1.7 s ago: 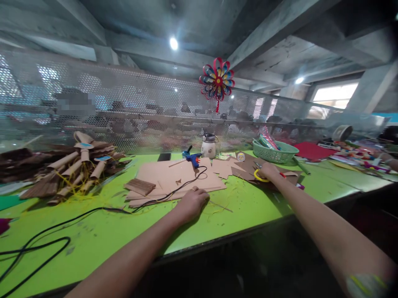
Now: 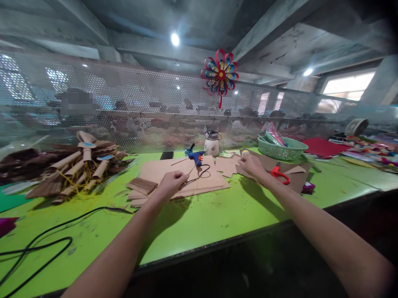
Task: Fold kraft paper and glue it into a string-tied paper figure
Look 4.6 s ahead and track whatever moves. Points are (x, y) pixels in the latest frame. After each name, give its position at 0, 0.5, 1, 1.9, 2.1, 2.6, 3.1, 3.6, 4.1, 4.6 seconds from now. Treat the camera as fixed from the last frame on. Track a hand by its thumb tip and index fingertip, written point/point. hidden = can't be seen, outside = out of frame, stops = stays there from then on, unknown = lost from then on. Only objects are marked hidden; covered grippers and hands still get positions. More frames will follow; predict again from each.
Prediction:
thin kraft paper strip: (188, 174) (198, 166) (221, 229) hidden hidden hidden hidden hidden hidden hidden
small kraft paper piece: (238, 164) (217, 174) (241, 170) (251, 169) (251, 169) (261, 175) (255, 178) (250, 180) (243, 182) (221, 175)
left hand: (192, 176)/(185, 184) (194, 175)/(188, 183) (200, 182)/(199, 185) outside (298, 273)/(303, 269) (225, 188)/(227, 191) (222, 187)/(222, 188) (224, 189)/(228, 189) (218, 184)/(217, 185) (221, 185)/(225, 178)
right hand: (239, 163)/(240, 166) (215, 183)/(212, 189) (239, 173)/(236, 176) (249, 170)/(248, 176) (250, 170)/(250, 177) (262, 178)/(266, 187) (255, 179)/(253, 177) (252, 191)/(250, 193) (244, 184)/(244, 186) (224, 177)/(224, 178)

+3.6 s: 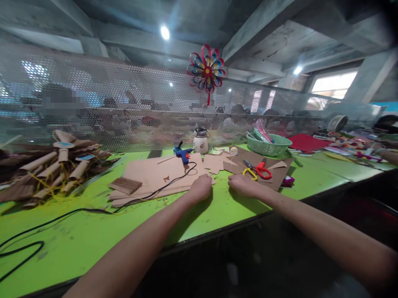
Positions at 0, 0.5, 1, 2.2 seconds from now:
small kraft paper piece: (230, 177) (223, 179) (200, 174) (191, 176)
left hand: (208, 187)/(211, 187) (200, 182)/(200, 183) (199, 183)/(204, 176) (190, 175)/(196, 179)
right hand: (234, 187)/(233, 190) (223, 181)/(224, 183) (202, 175)/(203, 176) (197, 178)/(196, 183)

